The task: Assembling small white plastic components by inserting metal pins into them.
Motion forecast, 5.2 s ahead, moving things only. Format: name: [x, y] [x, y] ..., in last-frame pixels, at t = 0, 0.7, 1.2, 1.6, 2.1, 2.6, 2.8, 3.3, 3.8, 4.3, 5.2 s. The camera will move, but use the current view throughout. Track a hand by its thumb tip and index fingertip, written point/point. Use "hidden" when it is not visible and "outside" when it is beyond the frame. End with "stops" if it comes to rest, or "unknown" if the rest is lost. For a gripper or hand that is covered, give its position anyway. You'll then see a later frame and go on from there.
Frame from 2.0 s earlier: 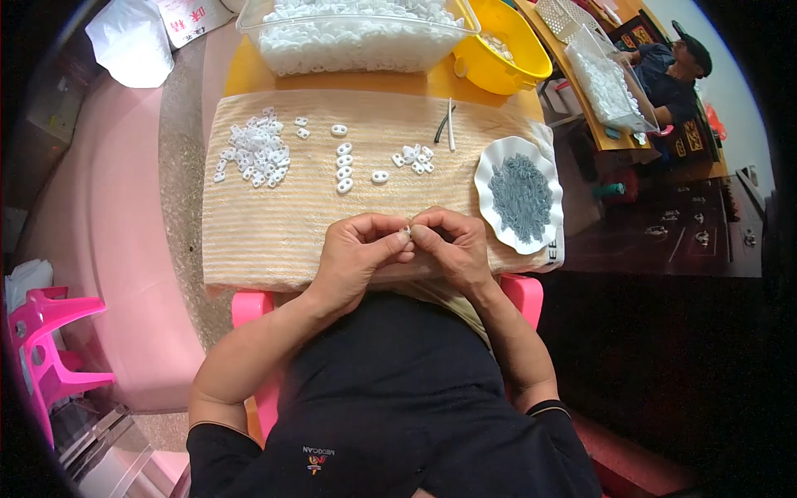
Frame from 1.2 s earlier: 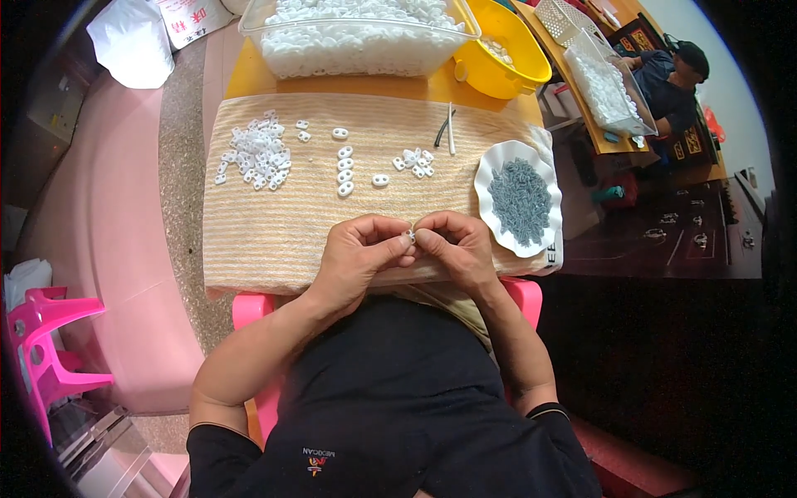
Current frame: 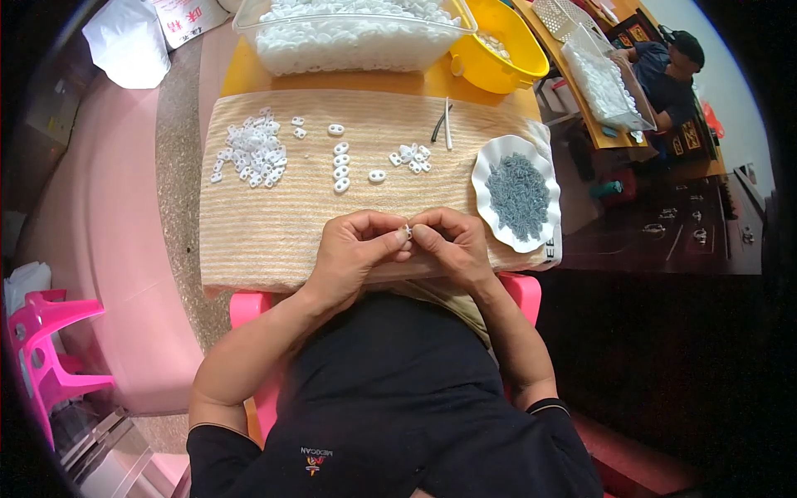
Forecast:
small white plastic insert: [407, 232] [405, 233] [407, 230] [376, 201] [370, 197] [369, 195] [367, 196] [370, 198] [373, 200] [380, 206] hidden
white oval two-hole plastic shell: [376, 176] [376, 176] [376, 176] [376, 176] [380, 177] [384, 179] [382, 181] [377, 188] [377, 190] [384, 201] [400, 201]
left hand: [403, 233]/[405, 227] [404, 234]/[406, 228] [401, 232]/[403, 223] [367, 205]/[368, 194] [361, 200]/[360, 189] stops
right hand: [417, 229]/[409, 229] [415, 227]/[410, 234] [421, 221]/[413, 225] [401, 185]/[396, 174] [388, 186]/[390, 181] [403, 194]/[396, 187] [400, 190]/[395, 183] [395, 192]/[389, 182] [400, 199]/[388, 184] [389, 209]/[379, 196] [407, 211]/[395, 191]

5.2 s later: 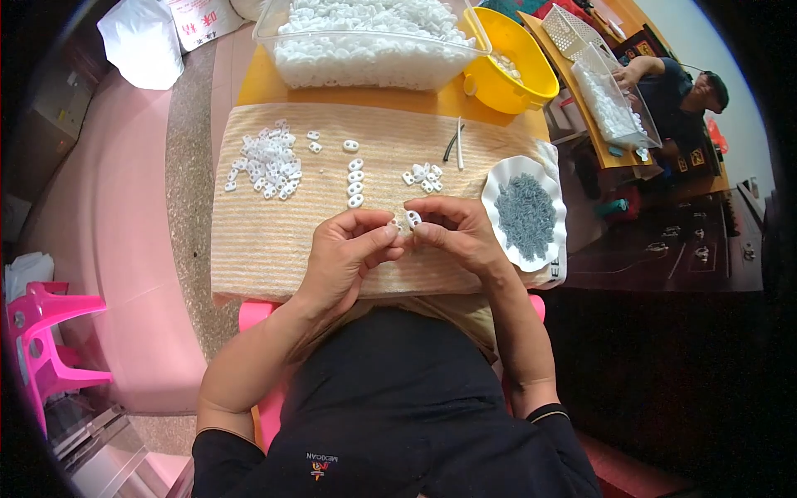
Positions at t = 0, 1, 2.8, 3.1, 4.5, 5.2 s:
white oval two-hole plastic shell: [413, 219] [414, 220] [408, 227] [407, 228] [411, 234] [413, 239]
right hand: [419, 229]/[407, 209] [420, 230]/[409, 210] [414, 235]/[402, 217] [414, 237]/[401, 219] [415, 247]/[399, 223] [413, 250]/[400, 233]

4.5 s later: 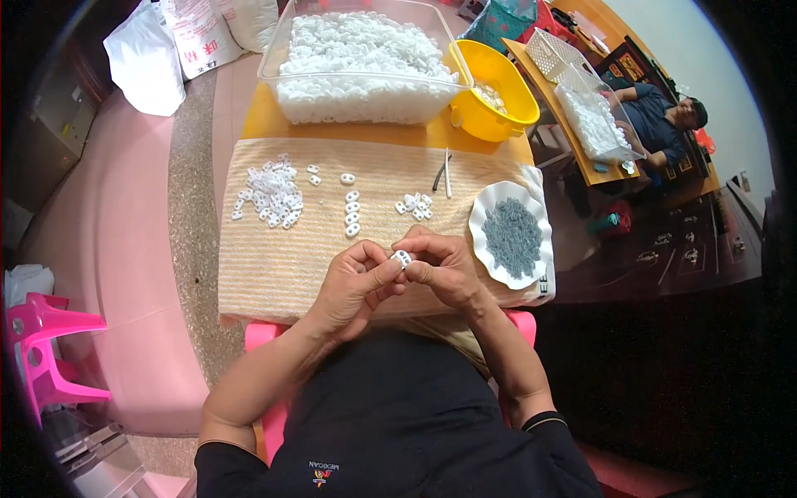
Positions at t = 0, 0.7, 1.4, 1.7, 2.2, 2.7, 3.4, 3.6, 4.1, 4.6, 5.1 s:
white oval two-hole plastic shell: [403, 258] [404, 261] [512, 118] hidden hidden hidden hidden hidden hidden hidden hidden
small white plastic insert: [400, 207] [400, 207] [400, 207] [400, 207] [400, 207] [400, 207] [400, 207] [400, 207] [394, 212] [389, 217] [415, 255]
left hand: [395, 262]/[387, 265] [398, 263]/[392, 267] [391, 256]/[389, 261] [383, 247]/[385, 252] [371, 238]/[372, 243] [375, 240]/[375, 245] [398, 236]/[393, 221] [398, 220]/[396, 205] [396, 212]/[391, 207] [388, 225]/[384, 226] [408, 260]/[402, 259]
right hand: [407, 270]/[393, 249] [405, 273]/[394, 257] [504, 128]/[503, 126] [485, 163]/[489, 152] [420, 280]/[413, 265] [418, 277]/[422, 271] [430, 257]/[430, 254] [431, 255]/[429, 253] unknown

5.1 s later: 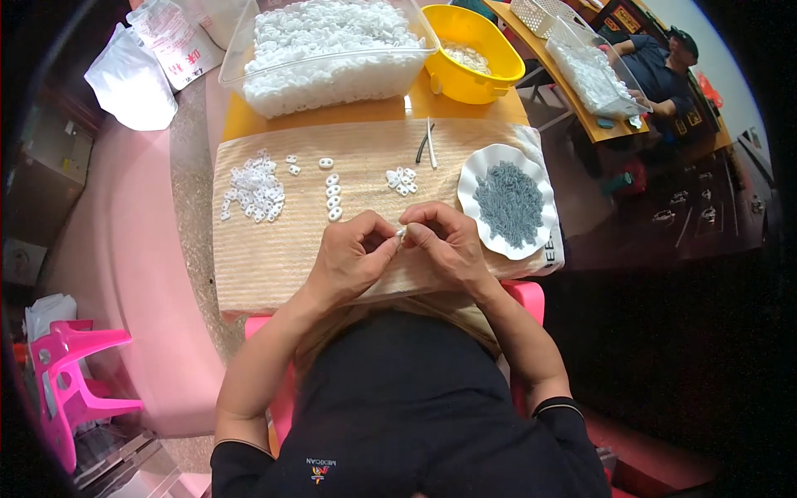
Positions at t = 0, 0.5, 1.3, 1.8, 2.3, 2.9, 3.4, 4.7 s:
left hand: [394, 239]/[388, 239] [397, 236]/[400, 232] [390, 234]/[392, 223] [393, 244]/[397, 224] [391, 240]/[392, 232] [384, 235]/[386, 226] [389, 238]/[394, 228] [390, 237]/[392, 230]

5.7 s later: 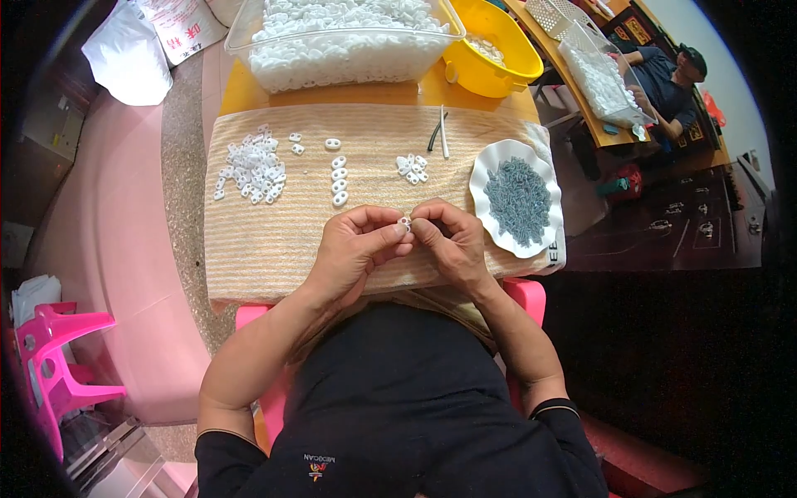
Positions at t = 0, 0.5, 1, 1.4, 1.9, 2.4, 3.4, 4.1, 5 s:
small white plastic insert: [405, 223] [406, 223] [405, 224] [404, 224] [403, 226] [404, 224] [393, 212] stops
small metal spring pin: [411, 222] [412, 221] [410, 222] hidden hidden hidden hidden [392, 205] [396, 207]
right hand: [415, 224]/[413, 224] [418, 222]/[414, 223] [414, 225]/[412, 226] [414, 225]/[412, 228] [411, 224]/[407, 231] [415, 221]/[409, 233] [417, 189]/[413, 200] [340, 146]/[343, 136] [380, 155]/[369, 148]

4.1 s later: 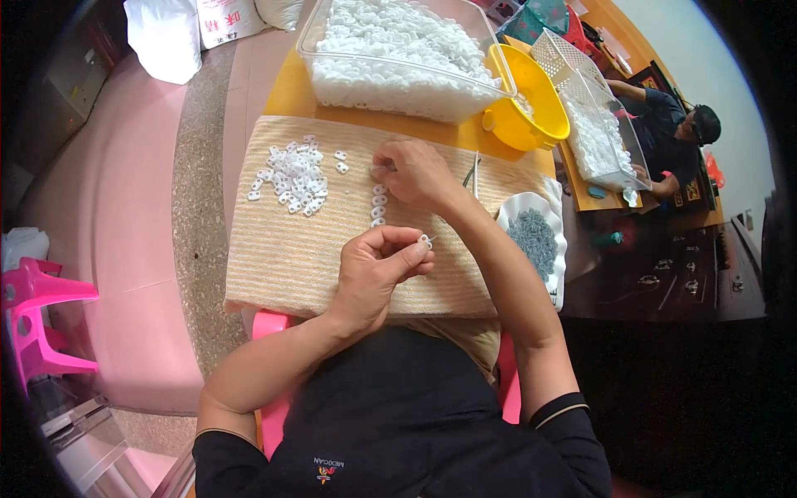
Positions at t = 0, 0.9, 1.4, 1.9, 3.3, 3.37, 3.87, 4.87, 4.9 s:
white oval two-hole plastic shell: hidden hidden hidden [427, 233] [442, 240] [443, 240] [440, 242] [434, 246] [434, 246]
right hand: [381, 171]/[384, 162] [417, 188]/[408, 179] [411, 197]/[412, 187] [430, 238]/[424, 223] [444, 250]/[436, 229] [445, 249]/[436, 228] [442, 251]/[434, 232] [434, 256]/[428, 237] [434, 256]/[428, 237]

